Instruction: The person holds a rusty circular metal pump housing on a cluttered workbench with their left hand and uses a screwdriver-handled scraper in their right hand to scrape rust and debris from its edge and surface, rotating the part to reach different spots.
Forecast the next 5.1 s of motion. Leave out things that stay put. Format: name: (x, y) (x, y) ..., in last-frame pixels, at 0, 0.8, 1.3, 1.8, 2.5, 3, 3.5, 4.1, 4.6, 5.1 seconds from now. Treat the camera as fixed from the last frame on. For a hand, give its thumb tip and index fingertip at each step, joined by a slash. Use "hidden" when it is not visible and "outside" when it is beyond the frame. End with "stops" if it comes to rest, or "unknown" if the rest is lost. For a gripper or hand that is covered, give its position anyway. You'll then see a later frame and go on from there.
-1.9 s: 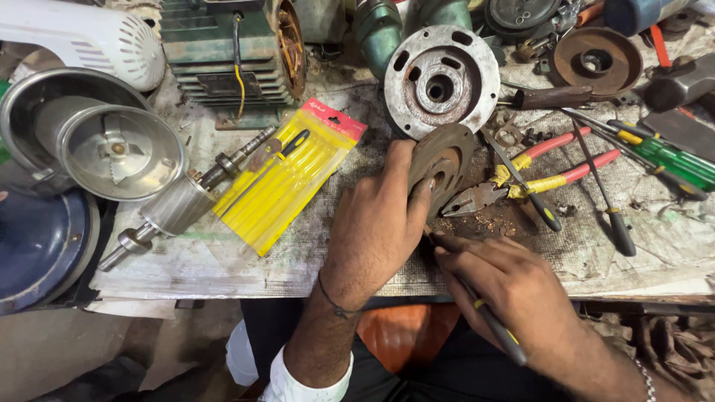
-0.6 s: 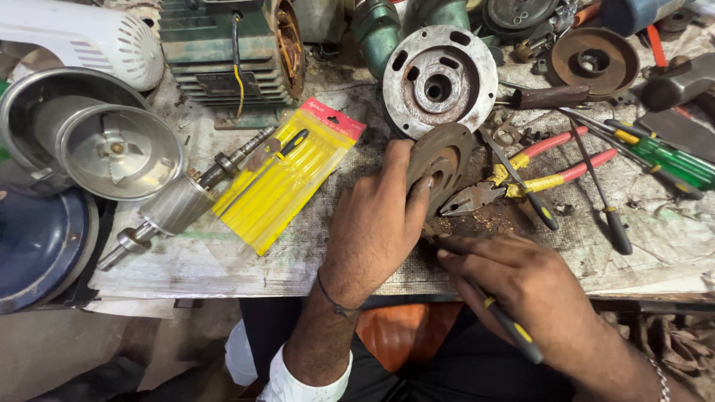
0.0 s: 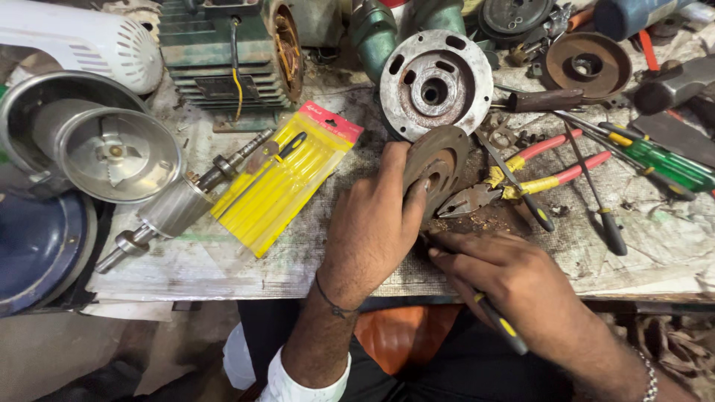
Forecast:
rusty circular pump housing plate: (433, 174) (436, 173) (436, 172) (455, 183) (483, 210) (477, 224) (428, 175) stops
scraper with black and yellow handle: (479, 297) (486, 293) (490, 294) (513, 314) (523, 340) (525, 340) (523, 335) (498, 303) (493, 300) (491, 295)
left hand: (427, 185)/(409, 152) (429, 184)/(412, 152) (430, 184)/(410, 153) (435, 202)/(432, 181) (462, 241)/(460, 228) (454, 235)/(467, 218) (417, 186)/(389, 180) (418, 183)/(402, 147) (412, 182)/(400, 158) (415, 173)/(400, 165)
right hand: (461, 286)/(437, 254) (447, 260)/(447, 240) (450, 266)/(451, 248) (465, 269)/(463, 252) (473, 287)/(467, 271) (477, 288)/(465, 266) (473, 278)/(466, 259) (454, 260)/(450, 235) (446, 264)/(442, 240) (450, 265)/(447, 245)

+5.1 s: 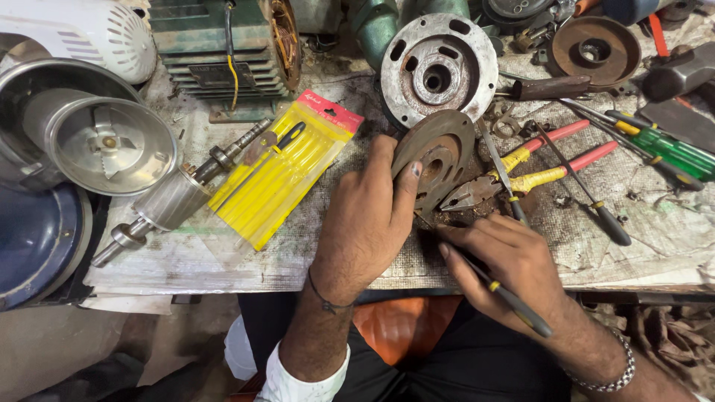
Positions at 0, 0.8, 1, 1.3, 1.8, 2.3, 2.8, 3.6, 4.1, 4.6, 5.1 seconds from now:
scraper with black and yellow handle: (493, 286) (487, 277) (490, 276) (487, 280) (481, 263) (489, 276) (484, 284) (480, 286) (477, 281) (478, 290) (476, 280)
left hand: (416, 163)/(401, 155) (414, 161)/(402, 152) (414, 160)/(403, 154) (423, 171)/(403, 157) (421, 173)/(400, 147) (428, 173)/(405, 155) (427, 173)/(405, 157) (424, 174)/(402, 153) stops
right hand: (452, 256)/(449, 236) (447, 252)/(448, 232) (451, 248)/(452, 231) (443, 255)/(442, 238) (446, 246)/(447, 223) (453, 244)/(448, 219) (447, 255)/(443, 232) (442, 255)/(436, 234) (447, 248)/(447, 227) (440, 256)/(436, 238) (444, 246)/(444, 227)

